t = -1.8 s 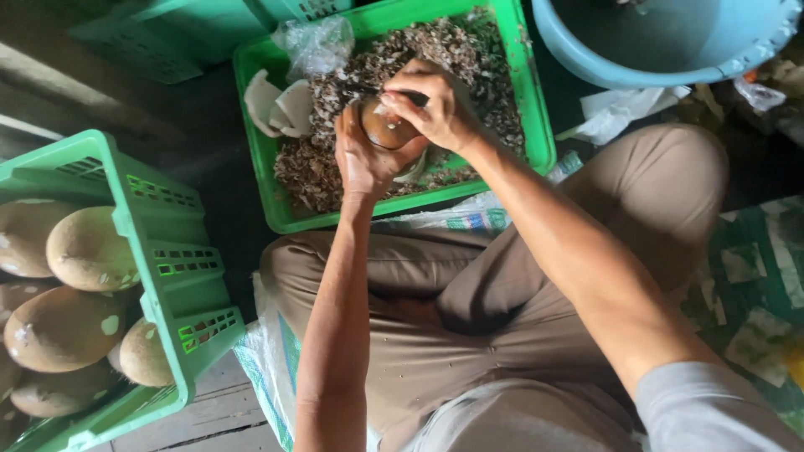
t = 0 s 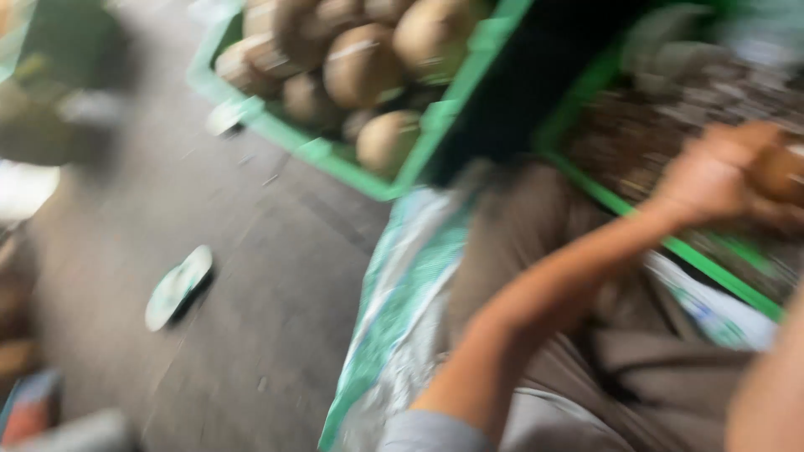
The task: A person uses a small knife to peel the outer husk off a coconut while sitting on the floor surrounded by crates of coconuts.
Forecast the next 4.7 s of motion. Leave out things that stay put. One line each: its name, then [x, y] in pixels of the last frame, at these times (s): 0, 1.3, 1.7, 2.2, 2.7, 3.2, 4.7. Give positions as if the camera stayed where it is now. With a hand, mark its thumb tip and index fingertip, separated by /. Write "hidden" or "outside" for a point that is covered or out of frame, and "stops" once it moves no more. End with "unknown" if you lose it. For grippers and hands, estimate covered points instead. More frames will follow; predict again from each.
partly peeled coconut: [781, 172] [750, 210] [760, 208] [757, 214] [781, 211] [787, 217] [737, 184]
small peeling knife: hidden [739, 172] outside outside outside outside [758, 165]
left hand: [769, 209]/[754, 160] [757, 243]/[781, 154] [752, 247]/[768, 153] [749, 253]/[770, 158] [772, 264]/[773, 160] [789, 266]/[770, 164] [732, 234]/[753, 132]
right hand: outside [790, 179]/[781, 183] [796, 173]/[783, 176] outside outside outside [766, 187]/[767, 182]

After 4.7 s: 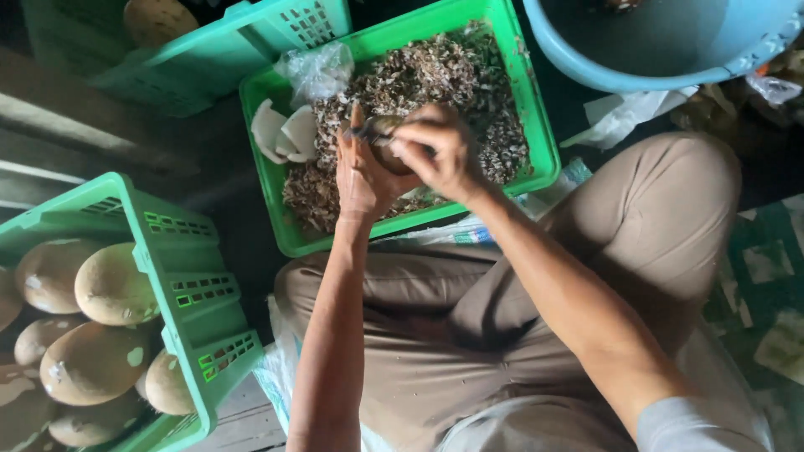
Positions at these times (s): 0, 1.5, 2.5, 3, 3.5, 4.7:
small peeling knife: [377, 134] [383, 105] [402, 113] [357, 132] [400, 104] [376, 100]
left hand: [426, 170]/[357, 115] [428, 167]/[373, 124] [427, 173]/[364, 118] [431, 157]/[363, 114] [427, 153]/[353, 117] [417, 154]/[364, 118]
right hand: [397, 139]/[394, 135] [374, 120]/[390, 129] [408, 117]/[401, 110] [383, 134]/[379, 129] [392, 113]/[394, 118] [391, 119]/[389, 112]

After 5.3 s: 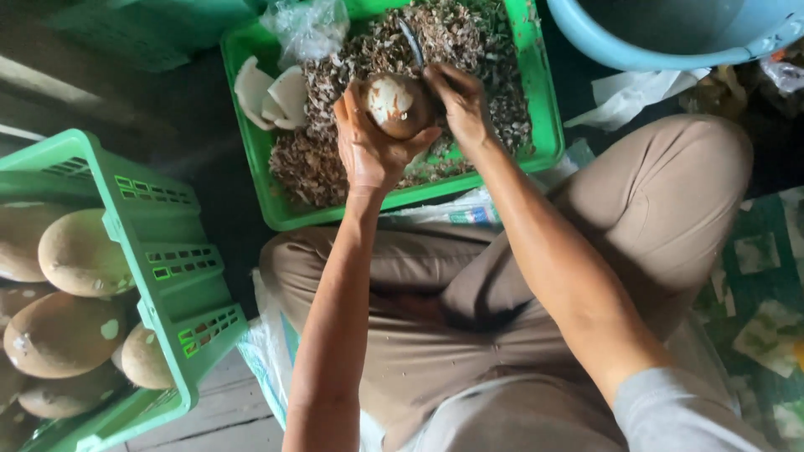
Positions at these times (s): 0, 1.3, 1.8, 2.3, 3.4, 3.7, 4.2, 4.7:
partly peeled coconut: [397, 105] [396, 118] [392, 121] [391, 116] [379, 118] [366, 125] [363, 127] [376, 124]
small peeling knife: [417, 54] [364, 85] [380, 88] [391, 64] [399, 88] [389, 94] [336, 120] [362, 92]
left hand: [434, 138]/[358, 92] [434, 138]/[374, 100] [432, 141]/[364, 94] [431, 136]/[353, 85] [412, 151]/[341, 90] [405, 150]/[320, 95] [411, 147]/[342, 87] [409, 147]/[348, 94]
right hand: [428, 87]/[423, 83] [374, 92]/[377, 88] [388, 99]/[387, 94] [401, 77]/[397, 72] [402, 92]/[401, 89] [393, 106]/[386, 110] [365, 113]/[362, 110] [371, 104]/[372, 104]

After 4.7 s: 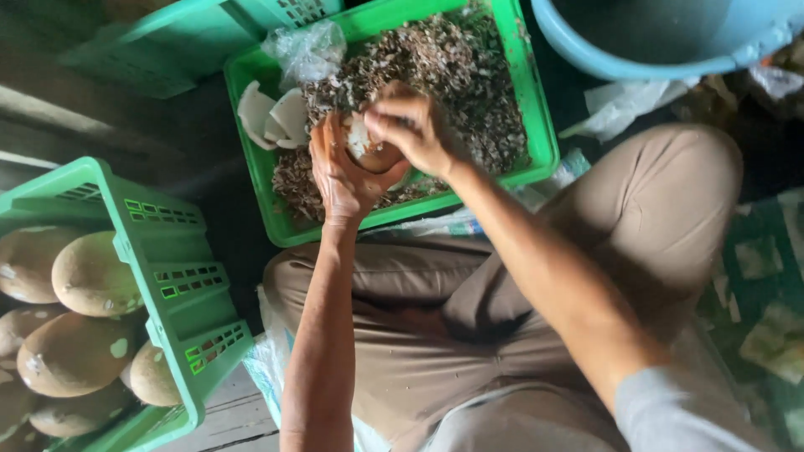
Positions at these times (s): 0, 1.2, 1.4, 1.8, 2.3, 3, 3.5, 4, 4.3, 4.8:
small peeling knife: [358, 109] [368, 101] [397, 83] [348, 121] [385, 103] [369, 101] [362, 107] [377, 113] [406, 83] [363, 100]
left hand: [405, 161]/[343, 113] [410, 153]/[326, 117] [404, 163]/[330, 117] [388, 148]/[337, 118] [406, 154]/[325, 130] [407, 152]/[335, 112] [405, 151]/[342, 122] [412, 151]/[339, 112] [409, 153]/[330, 101] [412, 149]/[343, 115]
right hand: [367, 121]/[368, 121] [369, 111]/[368, 106] [401, 96]/[398, 94] [356, 122]/[359, 119] [402, 120]/[394, 116] [367, 104]/[368, 101] [366, 117]/[369, 117] [382, 113]/[379, 114] [414, 100]/[410, 100] [366, 103]/[368, 98]

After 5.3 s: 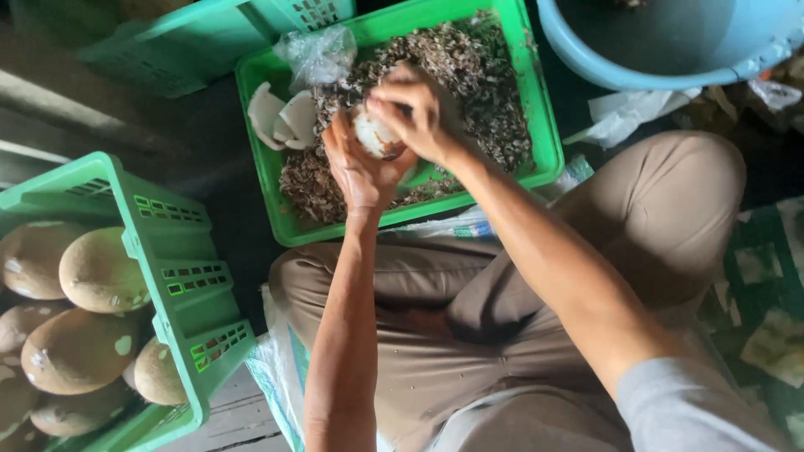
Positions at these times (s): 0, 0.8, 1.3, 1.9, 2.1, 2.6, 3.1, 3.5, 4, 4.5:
small peeling knife: [364, 98] [361, 95] [409, 90] [345, 124] [370, 98] [398, 82] [361, 100] [377, 97] [356, 115] [365, 102]
left hand: [415, 145]/[351, 115] [412, 143]/[342, 112] [423, 150]/[342, 93] [410, 138]/[365, 112] [414, 139]/[363, 119] [415, 153]/[350, 107] [415, 149]/[346, 112] [416, 155]/[347, 109] [419, 159]/[364, 119] [418, 167]/[358, 110]
right hand: [369, 100]/[372, 95] [374, 102]/[375, 98] [408, 97]/[405, 100] [367, 117]/[369, 113] [373, 109]/[376, 110] [396, 104]/[395, 101] [376, 117]/[378, 116] [382, 112]/[383, 111] [370, 109]/[373, 109] [373, 112]/[376, 111]

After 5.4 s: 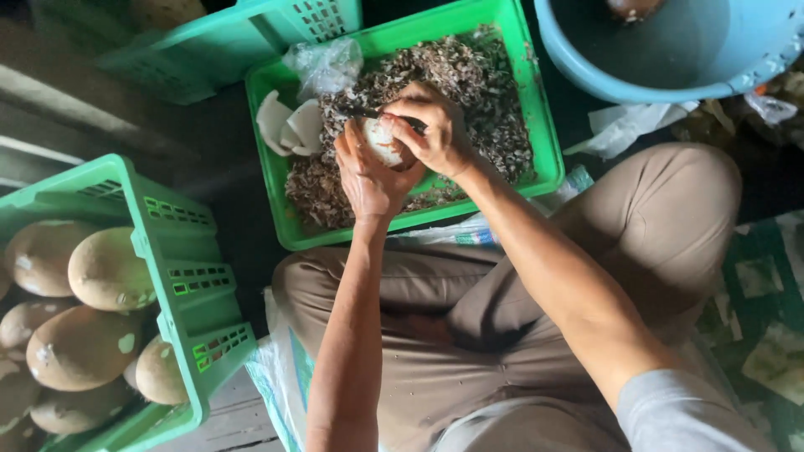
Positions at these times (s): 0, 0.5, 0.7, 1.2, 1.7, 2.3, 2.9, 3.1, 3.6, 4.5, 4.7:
small peeling knife: [374, 114] [413, 94] [395, 98] [382, 93] [399, 100] [365, 112] [366, 101] [349, 134] [376, 99] [403, 92] [413, 87]
right hand: [381, 124]/[381, 120] [424, 110]/[417, 113] [400, 114]/[399, 114] [390, 109]/[389, 110] [408, 105]/[404, 106] [375, 114]/[379, 112] [376, 110]/[378, 105] [374, 117]/[376, 119] [390, 101]/[387, 103] [413, 97]/[410, 100] [422, 100]/[420, 99]

